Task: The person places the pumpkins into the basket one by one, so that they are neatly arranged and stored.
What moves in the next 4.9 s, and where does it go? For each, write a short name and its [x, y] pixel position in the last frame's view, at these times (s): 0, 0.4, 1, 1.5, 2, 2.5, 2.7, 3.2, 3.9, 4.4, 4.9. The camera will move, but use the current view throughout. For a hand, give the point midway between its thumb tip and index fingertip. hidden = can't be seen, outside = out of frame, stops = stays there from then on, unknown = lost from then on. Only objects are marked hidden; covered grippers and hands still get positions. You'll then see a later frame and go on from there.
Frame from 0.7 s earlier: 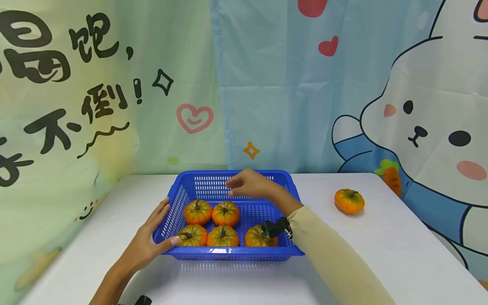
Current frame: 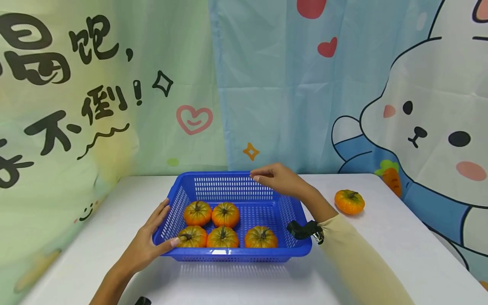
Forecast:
small orange pumpkin: [349, 202] [349, 202] [349, 202] [349, 202] [349, 202] [349, 202] [347, 202] [341, 203] [332, 203] [327, 198] [317, 188]
right hand: [258, 175] [278, 169] [309, 179] [341, 174] [354, 182] [355, 190] [354, 192] [349, 192] [339, 192] [332, 188] [324, 178]

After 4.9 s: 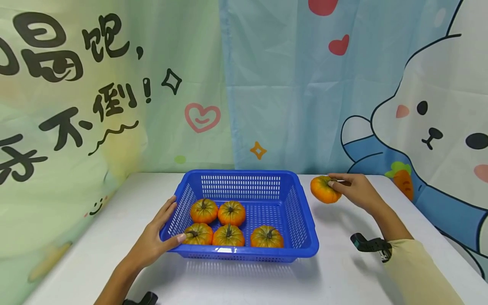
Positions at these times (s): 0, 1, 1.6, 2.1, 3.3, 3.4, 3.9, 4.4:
small orange pumpkin: [326, 189] [293, 179] [273, 180] [260, 185] [258, 208] [258, 209] [260, 215] [262, 215]
right hand: [332, 179] [301, 168] [279, 170] [264, 175] [260, 197] [260, 198] [261, 203] [264, 207]

